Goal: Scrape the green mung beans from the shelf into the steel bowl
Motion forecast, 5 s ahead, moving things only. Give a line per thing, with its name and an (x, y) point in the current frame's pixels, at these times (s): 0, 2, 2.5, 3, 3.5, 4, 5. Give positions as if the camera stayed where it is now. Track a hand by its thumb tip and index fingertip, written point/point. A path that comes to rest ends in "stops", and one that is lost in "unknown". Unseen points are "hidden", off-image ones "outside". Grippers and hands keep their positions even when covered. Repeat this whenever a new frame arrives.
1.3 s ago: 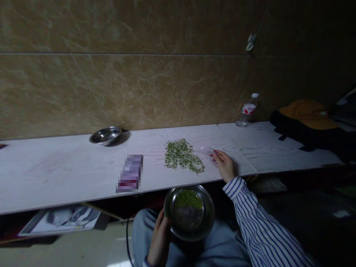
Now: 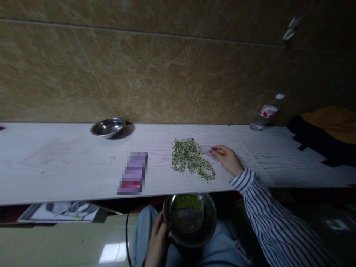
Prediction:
large steel bowl: (190, 218) (180, 214) (182, 215) (183, 215) (186, 216) (183, 216) (184, 213)
clear plastic scraper: (207, 151) (172, 143) (174, 154) (178, 160) (183, 162) (171, 161) (188, 160)
left hand: (168, 218)/(169, 206) (158, 213)/(158, 204) (161, 215)/(160, 203) (163, 216)/(162, 202) (165, 218)/(165, 206) (163, 219)/(162, 203) (164, 217)/(163, 207)
right hand: (210, 150)/(210, 150) (178, 139)/(175, 140) (179, 147)/(176, 151) (185, 154)/(180, 158) (190, 155)/(184, 159) (177, 157)/(172, 159) (193, 161)/(187, 159)

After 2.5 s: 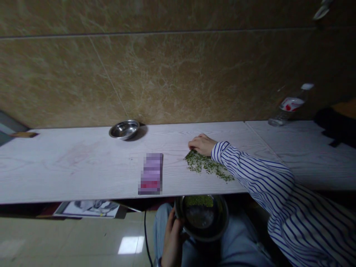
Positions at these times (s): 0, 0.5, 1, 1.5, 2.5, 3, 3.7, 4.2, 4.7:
clear plastic scraper: (189, 154) (193, 161) (199, 162) (187, 162) (205, 161) (201, 163) (201, 171) (199, 184) (207, 173)
right hand: (194, 147)/(190, 151) (200, 154)/(195, 158) (206, 155)/(200, 159) (193, 158)/(188, 159) (211, 162)/(204, 160) (208, 168)/(202, 162) (208, 177)/(201, 167) (206, 189)/(199, 178) (214, 177)/(208, 168)

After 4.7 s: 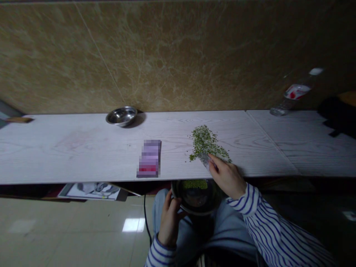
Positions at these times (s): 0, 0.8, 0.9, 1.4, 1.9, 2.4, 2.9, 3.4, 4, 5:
large steel bowl: (196, 195) (194, 194) (193, 194) (190, 193) (188, 192) (186, 192) (187, 192) (189, 194) (193, 194) (191, 198)
clear plastic scraper: (205, 159) (203, 159) (201, 158) (197, 155) (194, 148) (185, 144) (180, 146) (180, 156) (189, 155) (188, 163)
left hand: (180, 197)/(178, 189) (177, 196)/(174, 187) (177, 196)/(174, 187) (174, 195)/(171, 187) (172, 194)/(169, 186) (169, 194)/(167, 186) (169, 194)/(167, 186) (172, 195)/(170, 185) (176, 195)/(173, 185) (173, 201)/(171, 190)
right hand: (211, 163)/(206, 154) (208, 162)/(204, 154) (206, 161)/(202, 153) (201, 158)/(197, 150) (197, 152)/(194, 145) (189, 144)/(186, 139) (184, 145)/(180, 142) (183, 154)/(178, 152) (194, 154)/(188, 150) (192, 161)/(187, 155)

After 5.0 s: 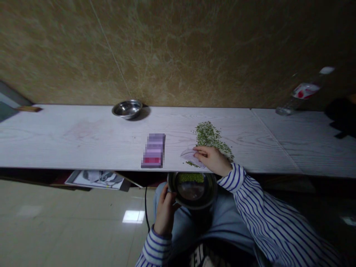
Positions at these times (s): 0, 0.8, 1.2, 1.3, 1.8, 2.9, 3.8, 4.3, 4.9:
large steel bowl: (192, 190) (192, 194) (192, 195) (192, 196) (198, 195) (199, 191) (200, 189) (201, 189) (204, 190)
clear plastic scraper: (190, 156) (190, 162) (211, 154) (215, 153) (226, 153) (222, 129) (202, 136) (202, 142) (206, 142)
right hand: (195, 154)/(190, 149) (196, 161)/(190, 156) (215, 156)/(211, 148) (220, 154)/(216, 146) (230, 152)/(228, 147) (223, 128)/(223, 127) (210, 135)/(204, 134) (210, 141)/(204, 140) (213, 143)/(207, 141)

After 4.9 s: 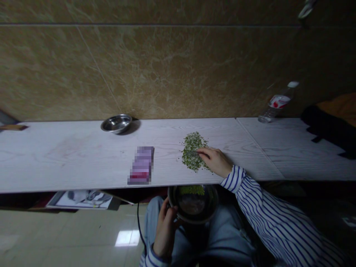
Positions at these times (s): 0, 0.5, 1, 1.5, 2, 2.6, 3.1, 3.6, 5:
clear plastic scraper: (193, 154) (190, 161) (190, 167) (204, 172) (205, 174) (212, 172) (212, 171) (209, 172) (204, 178)
right hand: (200, 154)/(194, 152) (196, 162)/(190, 160) (197, 166)/(191, 164) (212, 171)/(205, 169) (215, 175)/(207, 173) (221, 171)/(215, 169) (221, 172)/(215, 169) (219, 172)/(212, 170) (214, 179)/(207, 176)

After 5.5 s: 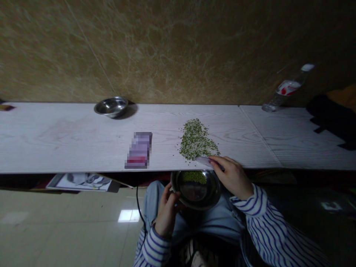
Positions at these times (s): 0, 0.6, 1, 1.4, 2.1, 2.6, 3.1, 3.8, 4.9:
large steel bowl: (196, 188) (196, 189) (194, 189) (194, 189) (190, 188) (186, 186) (177, 185) (177, 185) (186, 184)
clear plastic scraper: (204, 161) (202, 160) (203, 161) (197, 161) (191, 167) (184, 158) (180, 154) (180, 163) (192, 135)
pile of green mung beans: (196, 141) (196, 141) (196, 141) (196, 141) (196, 141) (196, 141) (196, 141) (196, 141) (193, 135)
left hand: (178, 190)/(175, 182) (178, 191)/(175, 182) (177, 191)/(174, 181) (176, 190)/(173, 181) (173, 190)/(171, 181) (169, 190)/(167, 181) (159, 188)/(157, 180) (158, 188)/(157, 181) (167, 183)/(166, 176)
right hand: (213, 161)/(206, 158) (211, 162)/(205, 158) (211, 162)/(205, 158) (207, 161)/(200, 158) (201, 166)/(194, 163) (193, 160)/(186, 156) (187, 155)/(182, 151) (188, 163)/(181, 160) (198, 136)/(193, 133)

